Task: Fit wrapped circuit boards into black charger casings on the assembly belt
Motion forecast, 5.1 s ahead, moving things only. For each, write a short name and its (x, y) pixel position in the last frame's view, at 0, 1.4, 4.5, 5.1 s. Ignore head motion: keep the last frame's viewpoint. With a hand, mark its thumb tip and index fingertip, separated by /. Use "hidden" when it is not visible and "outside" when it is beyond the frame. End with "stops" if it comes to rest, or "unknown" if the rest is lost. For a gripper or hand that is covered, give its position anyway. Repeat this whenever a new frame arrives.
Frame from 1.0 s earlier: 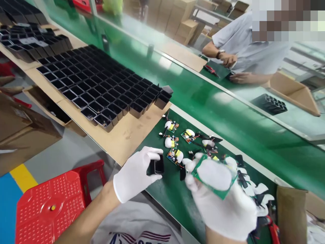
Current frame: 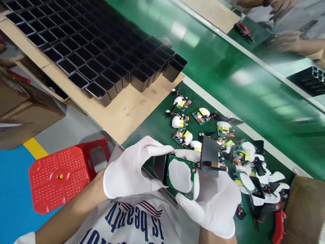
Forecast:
black charger casing: (160, 167) (157, 168) hidden (121, 121)
green circuit board with white pad and black plug cap: (181, 176) (174, 171) (137, 138) (134, 113)
right hand: (170, 189)/(181, 158) (163, 180)/(173, 164) (134, 147)/(139, 134) (132, 122)/(126, 111)

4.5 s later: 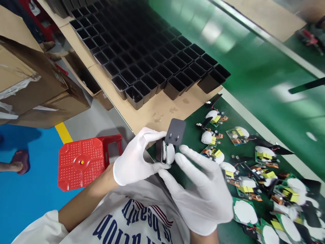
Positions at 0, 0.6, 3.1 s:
black charger casing: hidden (145, 128) (169, 121)
green circuit board with white pad and black plug cap: (170, 152) (161, 122) (171, 101)
right hand: (164, 160)/(174, 150) (163, 134)/(159, 122) (179, 128)/(177, 116)

